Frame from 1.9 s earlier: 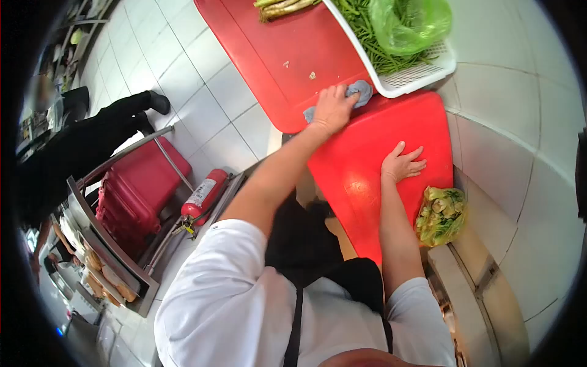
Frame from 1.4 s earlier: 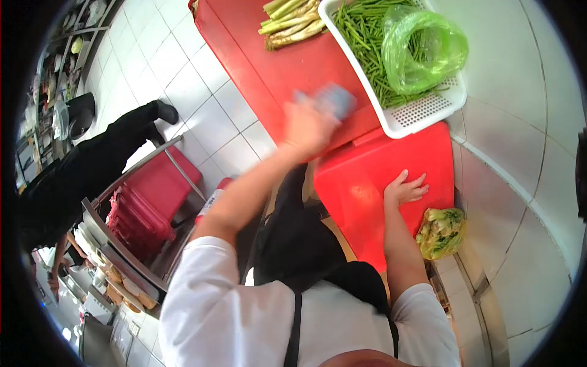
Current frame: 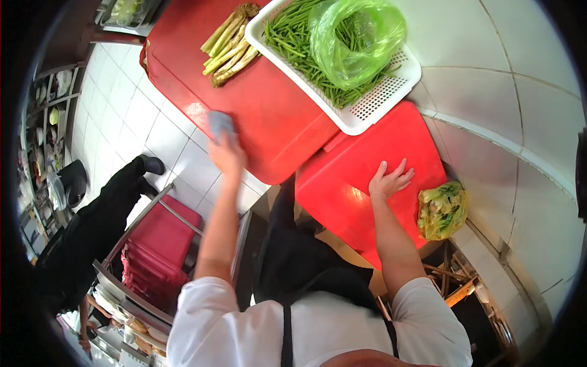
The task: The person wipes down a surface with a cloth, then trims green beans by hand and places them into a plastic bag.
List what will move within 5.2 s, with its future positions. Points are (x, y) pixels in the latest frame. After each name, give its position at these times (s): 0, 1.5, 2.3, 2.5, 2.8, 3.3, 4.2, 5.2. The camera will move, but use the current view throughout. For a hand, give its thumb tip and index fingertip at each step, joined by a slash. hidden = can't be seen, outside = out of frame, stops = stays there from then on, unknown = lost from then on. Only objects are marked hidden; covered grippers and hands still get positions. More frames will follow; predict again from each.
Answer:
blue-grey cloth: (221, 126) (294, 108) (223, 239) (190, 246) (230, 258) (231, 128) (247, 131) (247, 131)
white plastic basket of green beans: (333, 57) (333, 57) (333, 57) (333, 57) (333, 57) (333, 57) (331, 68) (306, 89)
green plastic bag of beans: (357, 39) (357, 39) (357, 39) (357, 39) (357, 39) (357, 39) (357, 39) (323, 108)
left hand: (231, 135)/(225, 133) (315, 57)/(315, 39) (182, 245)/(180, 230) (163, 267)/(162, 254) (217, 277)/(212, 263) (236, 244)/(221, 231) (292, 247)/(276, 249) (342, 151)/(318, 146)
right hand: (383, 161)/(406, 160) (384, 162)/(409, 159) (382, 160)/(406, 157) (387, 164)/(402, 155) (392, 155)/(401, 151) (244, 168)/(229, 134) (314, 144)/(309, 126) (352, 109)/(355, 98)

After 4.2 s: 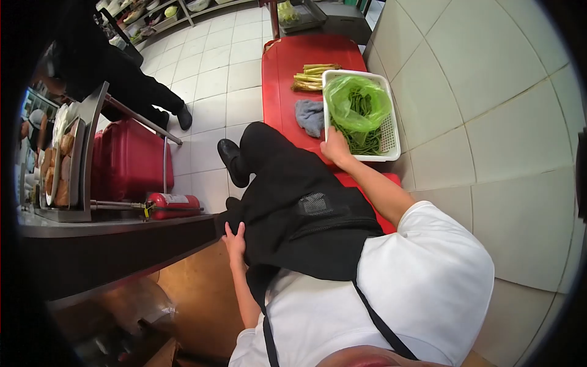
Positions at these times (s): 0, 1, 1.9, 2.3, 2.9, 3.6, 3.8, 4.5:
white plastic basket of green beans: (360, 116) (339, 117) stops
green plastic bag of beans: (358, 103) (345, 122) (333, 132) (311, 132) (312, 126) stops
small bunch of green beans: hidden hidden hidden hidden (336, 119) (322, 130) (318, 130) (316, 123)
left hand: (242, 224)/(224, 223) (345, 140)/(332, 135) (325, 141)/(326, 123) (301, 147)/(296, 131) (319, 114)/(315, 109) (320, 135)/(318, 127) (314, 132)/(313, 126) (315, 124)/(317, 122)
right hand: (326, 142)/(330, 132) (362, 124)/(366, 124) (338, 151)/(344, 137) (319, 146)/(322, 135) (337, 127)/(334, 117) (326, 132)/(325, 127) (326, 130)/(325, 125) (330, 118)/(332, 114)

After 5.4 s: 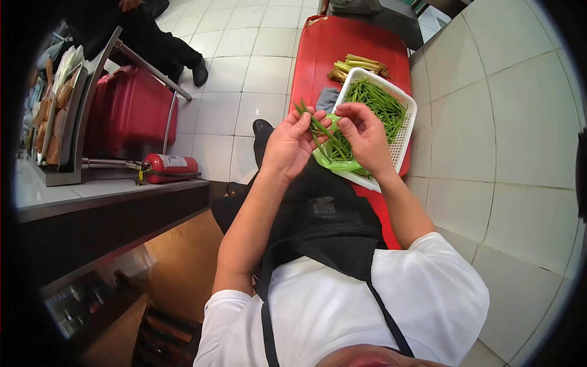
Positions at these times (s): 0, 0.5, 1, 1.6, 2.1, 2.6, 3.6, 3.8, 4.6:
small bunch of green beans: (314, 126) (311, 118) (308, 127) (299, 144) (293, 145) (292, 149) (298, 154) (302, 156) (309, 147)
left hand: (304, 113)/(312, 109) (305, 112)/(311, 109) (303, 124)/(307, 120) (290, 130)/(295, 127) (293, 149)/(297, 149) (292, 151)/(296, 156) (299, 157)/(301, 166) (304, 161)/(304, 169) (309, 148)/(314, 153)
right hand: (339, 121)/(339, 109) (325, 132)/(326, 119) (320, 140)/(323, 136) (360, 146)/(363, 140) (307, 139)/(301, 131) (304, 149)/(301, 145) (314, 160)/(308, 154) (314, 161)/(310, 155) (360, 147)/(362, 141)

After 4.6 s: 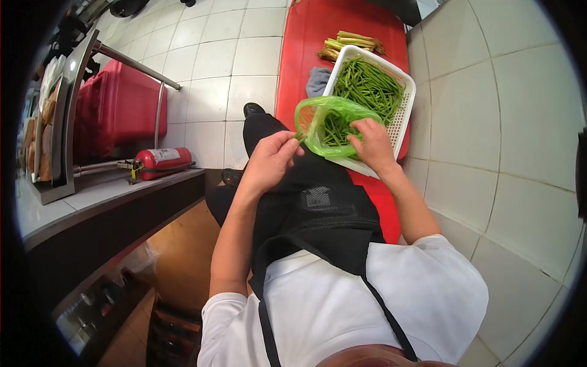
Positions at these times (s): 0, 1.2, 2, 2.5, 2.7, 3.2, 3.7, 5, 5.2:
small bunch of green beans: (297, 138) (277, 141) (241, 135) (246, 121) (249, 119) (263, 119) (241, 118) hidden hidden
left hand: (297, 138)/(303, 143) (264, 123)/(275, 112) (222, 128)/(224, 117) (214, 124)/(216, 114) (219, 122)/(220, 111) (238, 124)/(240, 112) (216, 121)/(218, 109) (316, 136)/(319, 126) (299, 130)/(310, 124)
right hand: (354, 133)/(356, 126) (345, 130)/(344, 121) (283, 145)/(280, 139) (309, 113)/(305, 112) (296, 129)/(295, 120) (300, 124)/(296, 123) (356, 121)/(358, 112) (389, 86)/(393, 76) (377, 101)/(375, 94)

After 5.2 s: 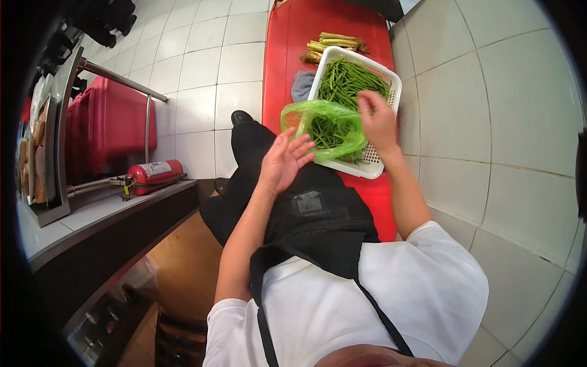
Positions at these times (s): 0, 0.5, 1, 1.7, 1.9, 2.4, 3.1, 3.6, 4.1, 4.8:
right hand: (362, 102)/(360, 94) (311, 140)/(316, 118) (313, 144)/(314, 129) (322, 133)/(321, 123) (325, 132)/(324, 124) (312, 137)/(312, 124) (327, 131)/(326, 121) (320, 141)/(320, 130) (332, 120)/(332, 112) (338, 117)/(336, 112)

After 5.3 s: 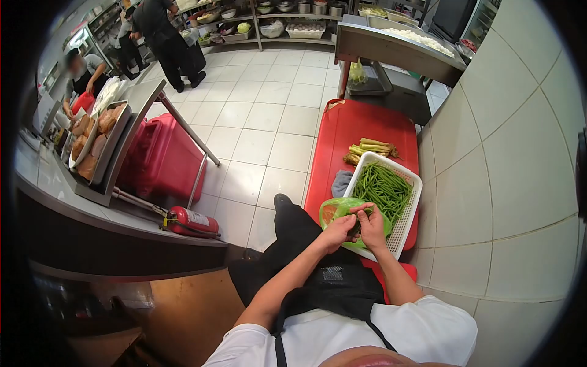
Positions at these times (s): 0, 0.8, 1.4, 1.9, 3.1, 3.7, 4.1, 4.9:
small bunch of green beans: (356, 223) (352, 225) (343, 220) (328, 218) (304, 250) (307, 215) (290, 222) (282, 228)
left hand: (354, 215)/(362, 222) (356, 225)/(363, 223) (343, 218)/(352, 221) (327, 215)/(336, 217) (303, 258)/(310, 258) (307, 224)/(311, 227) (287, 228)/(292, 233) (277, 228)/(289, 238)
right hand: (359, 210)/(359, 209) (353, 214)/(352, 213) (353, 207)/(349, 198) (337, 214)/(338, 203) (336, 247)/(329, 246) (327, 215)/(323, 210) (307, 220)/(301, 217) (299, 207)/(297, 205)

